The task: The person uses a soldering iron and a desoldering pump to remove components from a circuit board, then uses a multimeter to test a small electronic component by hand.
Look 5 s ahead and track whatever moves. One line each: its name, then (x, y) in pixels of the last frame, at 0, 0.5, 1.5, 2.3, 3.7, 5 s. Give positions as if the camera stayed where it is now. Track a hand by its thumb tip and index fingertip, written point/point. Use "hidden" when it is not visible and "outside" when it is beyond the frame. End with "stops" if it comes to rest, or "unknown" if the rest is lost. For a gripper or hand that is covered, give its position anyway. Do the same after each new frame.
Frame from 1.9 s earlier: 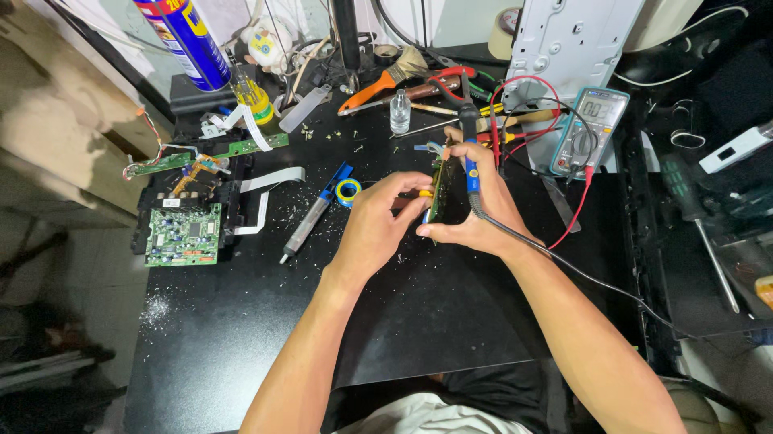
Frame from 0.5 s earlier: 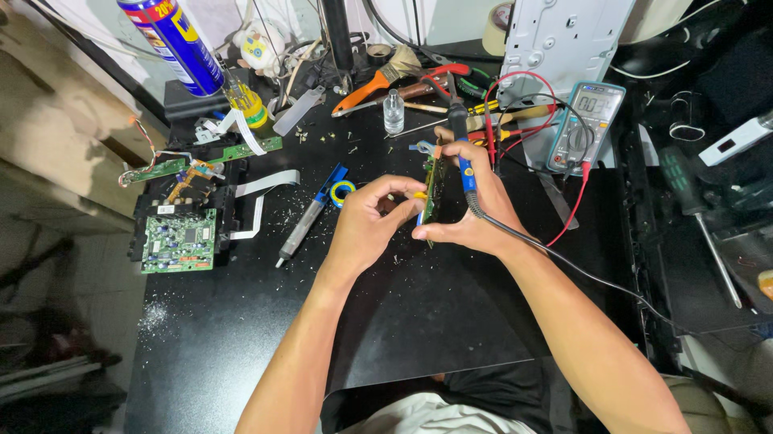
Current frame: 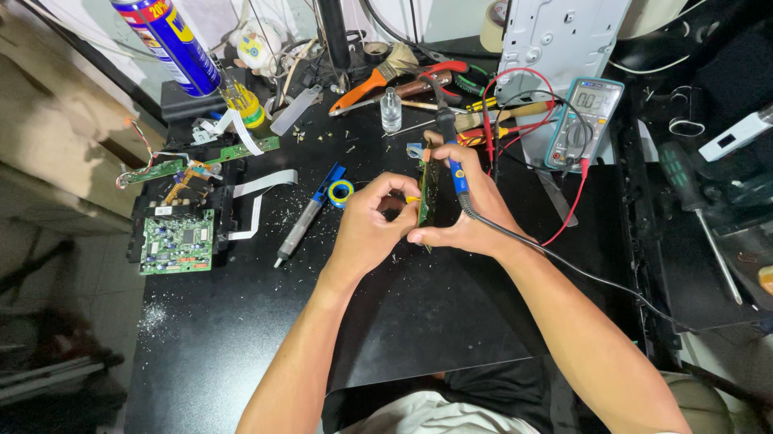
green circuit board: (425, 190) (434, 189) (435, 187) (435, 188) (441, 186) (445, 180)
blue soldering iron: (452, 147) (464, 141) (462, 136) (459, 143) (466, 139) (479, 128)
left hand: (422, 207)/(417, 196) (416, 200)/(419, 187) (413, 199)/(415, 189) (412, 200)/(412, 187) (419, 203)/(420, 190) (403, 186)/(409, 168)
right hand: (413, 239)/(438, 154) (413, 236)/(445, 149) (410, 238)/(443, 147) (412, 236)/(445, 147) (412, 234)/(449, 146) (414, 227)/(459, 141)

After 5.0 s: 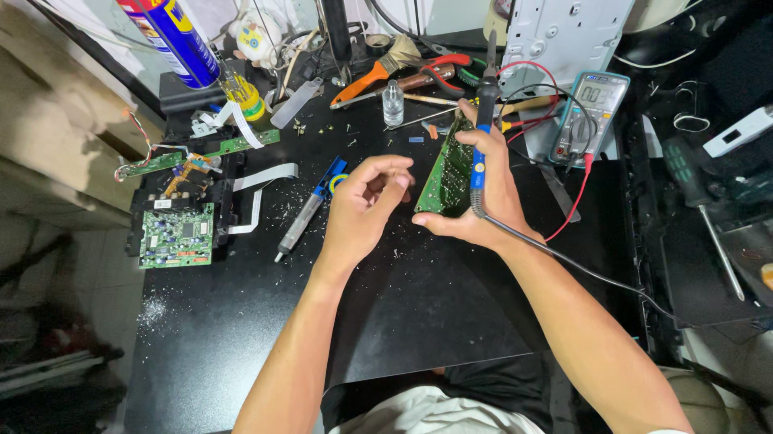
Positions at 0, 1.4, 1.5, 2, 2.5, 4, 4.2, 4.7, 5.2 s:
green circuit board: (448, 174) (427, 184) (430, 184) (425, 181) (425, 183) (442, 175) (432, 177) (427, 182) (428, 183)
blue soldering iron: (483, 121) (457, 136) (458, 136) (444, 137) (450, 131) (477, 124) (458, 129) stops
left hand: (405, 179)/(411, 161) (394, 177)/(404, 180) (408, 194)/(407, 193) (413, 199)/(406, 198) (396, 178)/(402, 194) (418, 189)/(415, 190) (419, 192)/(408, 191) (408, 182)/(403, 190) (411, 187)/(406, 189)
right hand: (415, 222)/(462, 135) (404, 229)/(434, 149) (406, 228)/(433, 150) (408, 228)/(423, 157) (406, 226)/(429, 151) (408, 217)/(452, 139) (410, 223)/(434, 151) stops

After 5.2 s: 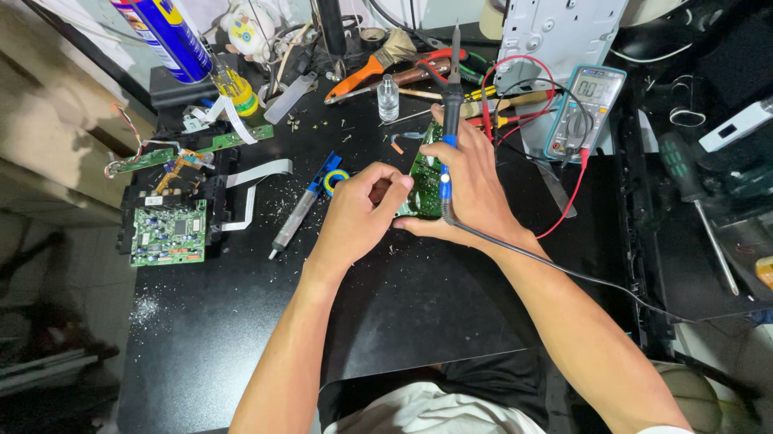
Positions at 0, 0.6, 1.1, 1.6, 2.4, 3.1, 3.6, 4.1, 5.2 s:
green circuit board: (424, 178) (423, 178) (423, 178) (422, 185) (421, 203) (421, 85) stops
blue soldering iron: (451, 125) (452, 126) (448, 126) (446, 134) (440, 148) (752, 114) outside outside outside
small yellow electronic component: hidden hidden hidden hidden (379, 163) (502, 153) outside outside outside
left hand: (407, 182)/(402, 185) (395, 177)/(400, 178) (405, 189)/(400, 186) (373, 170)/(384, 152) (389, 166)/(368, 134) (492, 159)/(493, 143) (764, 160)/(770, 139) outside outside
right hand: (402, 223)/(427, 146) (401, 224)/(428, 147) (405, 223)/(425, 148) (407, 230)/(426, 146) (408, 232)/(423, 152) outside/(768, 94) outside outside outside

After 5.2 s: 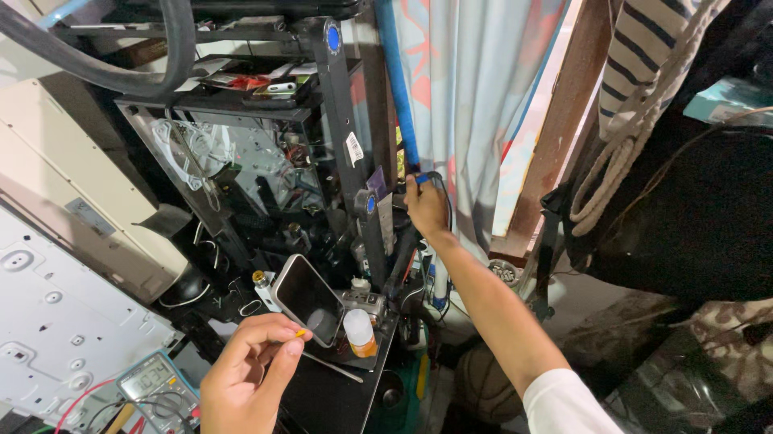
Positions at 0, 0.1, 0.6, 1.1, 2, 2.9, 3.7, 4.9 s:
blue soldering iron: (422, 178) (420, 178) (423, 177) (406, 186) hidden hidden hidden hidden
small yellow electronic component: (301, 333) (297, 334) (300, 335) (287, 347) outside outside outside outside
left hand: (296, 347)/(293, 335) (291, 349)/(289, 338) (293, 348)/(291, 337) (280, 362)/(279, 349) outside outside outside outside
right hand: (408, 177)/(411, 189) (412, 177)/(415, 185) (412, 175)/(412, 178) (409, 199)/(412, 208) (116, 370)/(126, 350) outside outside outside

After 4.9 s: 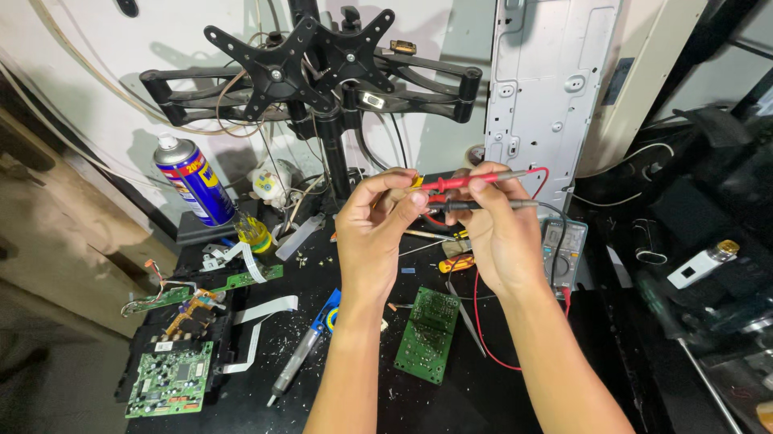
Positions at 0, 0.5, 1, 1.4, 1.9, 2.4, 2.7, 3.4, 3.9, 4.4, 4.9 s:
red and black multimeter probes: (469, 193) (464, 199) (470, 195) (474, 190) (481, 188) stops
right hand: (480, 181)/(478, 177) (479, 190)/(479, 183) (480, 185)/(466, 174) (496, 181)/(483, 170) (502, 178)/(488, 160) (506, 175)/(487, 163) (507, 175)/(490, 162) (506, 178)/(486, 168) stops

